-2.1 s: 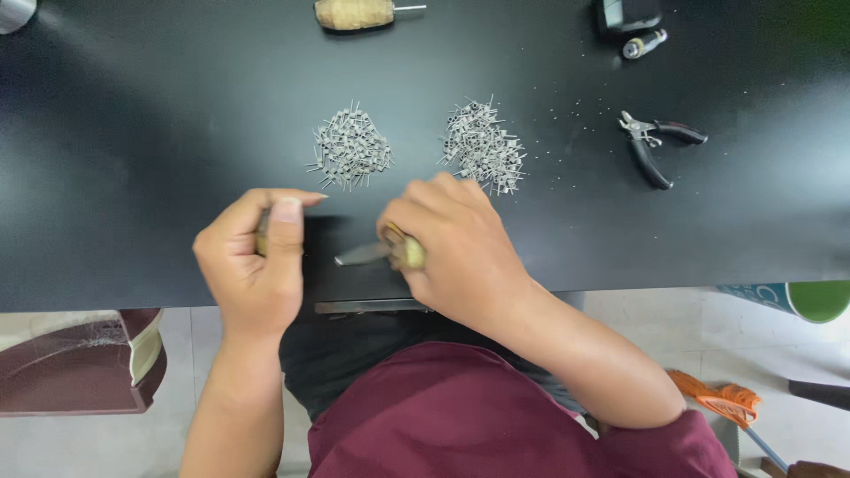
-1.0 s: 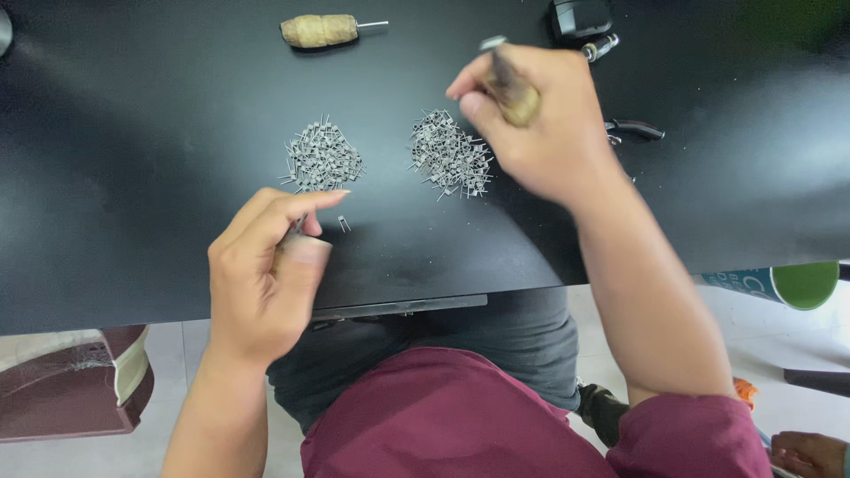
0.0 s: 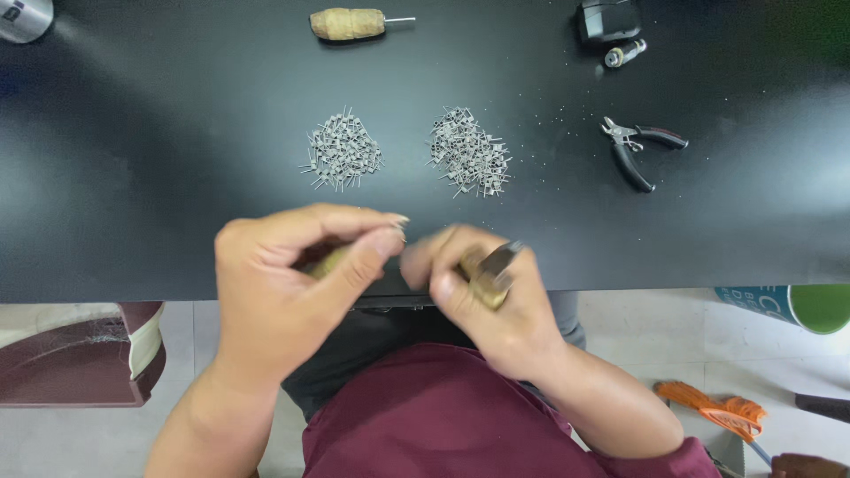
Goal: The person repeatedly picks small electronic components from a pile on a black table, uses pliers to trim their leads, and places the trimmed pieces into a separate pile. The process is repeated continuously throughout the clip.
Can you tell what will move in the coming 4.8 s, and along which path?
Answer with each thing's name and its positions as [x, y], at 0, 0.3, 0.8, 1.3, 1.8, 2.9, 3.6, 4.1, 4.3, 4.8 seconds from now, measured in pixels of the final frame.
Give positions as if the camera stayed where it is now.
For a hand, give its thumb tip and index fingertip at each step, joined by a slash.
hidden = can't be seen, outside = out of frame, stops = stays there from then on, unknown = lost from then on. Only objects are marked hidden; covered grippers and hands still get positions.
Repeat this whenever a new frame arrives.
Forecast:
flat-nose pliers with tape-wrapped handles: [489, 280] [454, 289] [444, 291] [449, 305] [452, 313] [475, 334] [474, 357] [480, 382] [483, 388] [494, 322]
awl with tape-wrapped handle: [333, 262] [330, 254] [324, 268] [326, 274] hidden hidden hidden [371, 373] [371, 377] [337, 282]
small two-lead electronic component: [398, 227] [391, 219] [393, 240] [400, 245] [398, 251] hidden [391, 384] [403, 419] [403, 431] [401, 337]
left hand: [395, 238]/[398, 226] [391, 233]/[392, 221] [383, 254]/[391, 236] [387, 261]/[398, 227] [362, 250]/[391, 230] [329, 297]/[350, 304] [391, 379]/[386, 359] [405, 423]/[406, 400] [408, 432]/[400, 412] [394, 278]/[402, 261]
right hand: [437, 275]/[432, 291] [450, 310]/[421, 258] [456, 319]/[410, 259] [459, 333]/[413, 266] [461, 345]/[400, 295] [461, 317]/[448, 266] [478, 312]/[450, 293] [466, 377]/[447, 326] [464, 356]/[445, 329] [512, 307]/[475, 266]

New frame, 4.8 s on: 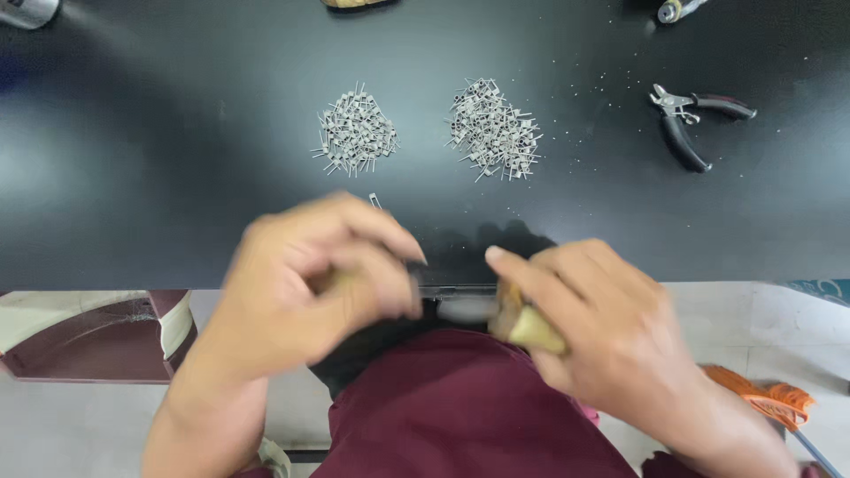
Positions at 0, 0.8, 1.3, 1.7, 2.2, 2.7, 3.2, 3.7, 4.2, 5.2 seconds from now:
flat-nose pliers with tape-wrapped handles: [515, 321] [464, 285] [465, 292] [464, 303] [464, 308] [468, 320] [484, 342] [480, 343] [453, 352] [467, 357]
awl with tape-wrapped handle: [343, 281] [328, 252] [325, 259] [318, 268] [319, 270] [326, 278] [327, 303] [328, 329] [347, 322] [334, 306]
small two-lead electronic component: [411, 342] [409, 215] [415, 233] [415, 243] [418, 251] [417, 259] [421, 287] [430, 298] [431, 286] [426, 289]
left hand: [404, 276]/[413, 258] [396, 233]/[403, 205] [396, 242]/[409, 223] [398, 253]/[412, 233] [403, 241]/[402, 243] [397, 248]/[398, 247] [408, 283]/[400, 281] [406, 299]/[402, 302] [413, 288]/[409, 303] [416, 275]/[413, 299]
right hand: [537, 304]/[495, 260] [475, 307]/[423, 239] [470, 315]/[425, 241] [470, 320]/[422, 262] [463, 327]/[419, 269] [466, 350]/[409, 291] [473, 366]/[444, 342] [479, 346]/[441, 283] [432, 363]/[425, 295] [453, 376]/[432, 308]

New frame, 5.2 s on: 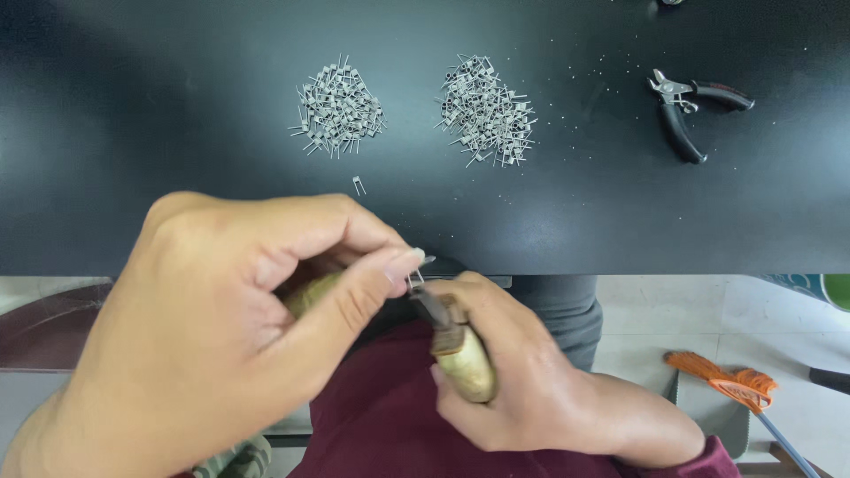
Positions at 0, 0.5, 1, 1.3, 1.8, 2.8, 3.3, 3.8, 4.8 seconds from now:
flat-nose pliers with tape-wrapped handles: [457, 349] [631, 207] stops
awl with tape-wrapped handle: [313, 295] [328, 286] [338, 282] hidden hidden hidden hidden hidden hidden
black-handled flush cutters: [688, 102] [688, 102] [752, 48] [575, 287] [470, 316] [461, 322] [451, 308] [610, 139] [669, 92]
small two-lead electronic component: [414, 276] [429, 271] [434, 267] [429, 279] [428, 285] [429, 288] [422, 274] [419, 237] [414, 190]
left hand: [406, 262]/[401, 287] [416, 275]/[407, 292] [414, 263]/[415, 263] [417, 277]/[412, 270] [407, 291]/[415, 270] [405, 291]/[410, 273] [400, 281]/[406, 263] [426, 210]/[419, 203] [390, 181]/[369, 153]
right hand: [441, 366]/[420, 296] [601, 208]/[636, 153] [687, 98]/[757, 48] [624, 300]/[480, 220] [464, 350]/[417, 210] [448, 345]/[424, 214] [442, 323]/[415, 210] [593, 151]/[579, 139] [438, 195]/[430, 179]

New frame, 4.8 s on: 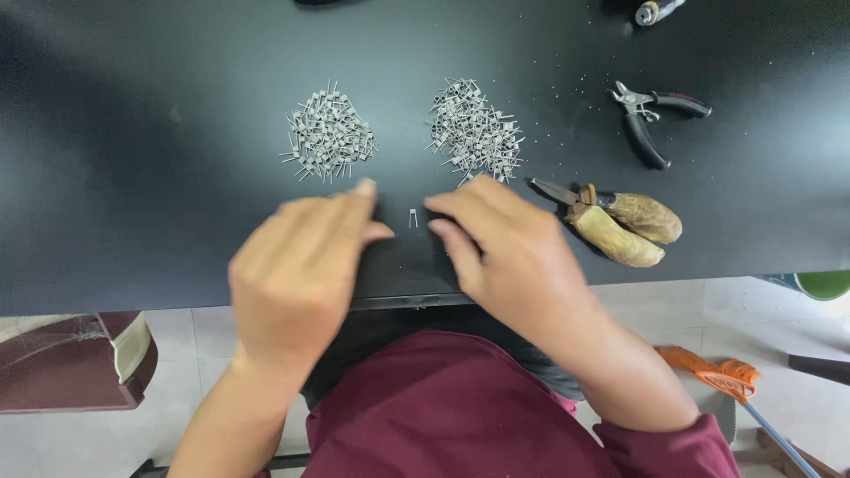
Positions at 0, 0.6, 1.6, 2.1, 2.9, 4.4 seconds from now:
awl with tape-wrapped handle: hidden [294, 229] [234, 249] [103, 244] [240, 280] [331, 315]
small two-lead electronic component: hidden [348, 214] [240, 224] [189, 229] stops
left hand: [390, 210]/[369, 184] [339, 198]/[335, 188] [291, 227]/[279, 208] [154, 196]/[136, 185] [300, 231]/[292, 234] [374, 280]/[398, 242]
right hand: [437, 221]/[428, 206] [393, 143]/[378, 96] [522, 93]/[488, 79] [485, 103]/[482, 102] [473, 84]/[461, 73] [431, 254]/[428, 229]

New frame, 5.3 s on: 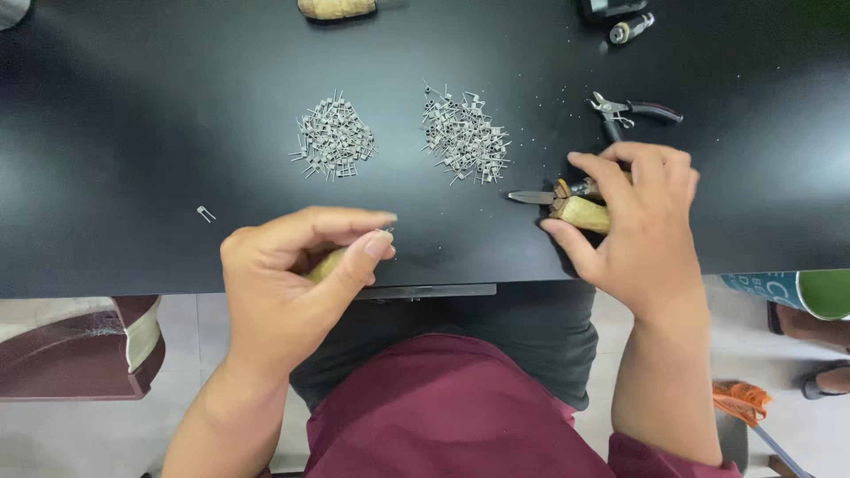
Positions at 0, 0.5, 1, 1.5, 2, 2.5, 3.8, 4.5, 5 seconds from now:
flat-nose pliers with tape-wrapped handles: [576, 206] [452, 288] [433, 295] [433, 297] [445, 312] [444, 313] [471, 285] [468, 337] [462, 359]
awl with tape-wrapped handle: [332, 263] [337, 253] [307, 275] [305, 276] [304, 297] hidden [322, 282] hidden hidden
small two-lead electronic component: [389, 231] [389, 219] [380, 243] [380, 246] [390, 266] [392, 247] [387, 244] [383, 326] [380, 393]
left hand: [381, 236]/[383, 221] [390, 242]/[387, 219] [367, 264]/[374, 242] [369, 265]/[379, 245] [372, 282]/[383, 270] [368, 244]/[384, 231] [379, 264]/[375, 235] [362, 343]/[360, 341] [378, 390]/[376, 366]
right hand: [540, 221]/[575, 161] [445, 313]/[419, 260] [445, 323]/[402, 264] [448, 325]/[395, 262] [457, 341]/[404, 269] [453, 350]/[399, 283] [478, 323]/[425, 260] [449, 347]/[444, 283] [447, 366]/[441, 306]

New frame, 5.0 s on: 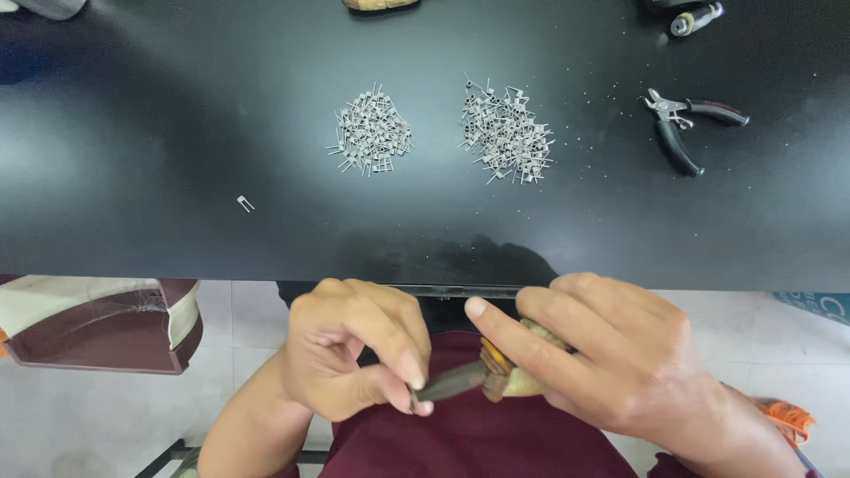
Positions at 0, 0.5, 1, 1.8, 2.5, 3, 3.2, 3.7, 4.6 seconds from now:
flat-nose pliers with tape-wrapped handles: [505, 374] [518, 391] [518, 383] [481, 288] [485, 297] [485, 292] [490, 291] [487, 302] [483, 315]
awl with tape-wrapped handle: hidden [400, 374] [387, 348] [360, 252] [356, 259] [357, 262] [348, 263] [361, 266] [356, 266]
small two-lead electronic component: [414, 397] [434, 425] [431, 333] [428, 218] [431, 233] [433, 231] [422, 236] [438, 240] [443, 250]
left hand: [414, 395]/[412, 371] [439, 427]/[431, 407] [439, 411]/[437, 387] [420, 234]/[425, 210] [424, 248]/[432, 235] [422, 252]/[436, 234] [409, 254]/[423, 236] [424, 256]/[437, 232] [432, 237]/[433, 247]
right hand: [482, 374]/[479, 311] [503, 376]/[486, 329] [501, 367]/[494, 319] [489, 313]/[447, 249] [494, 323]/[449, 252] [494, 316]/[448, 247] [501, 318]/[462, 241] [496, 326]/[447, 254] [477, 346]/[434, 281]

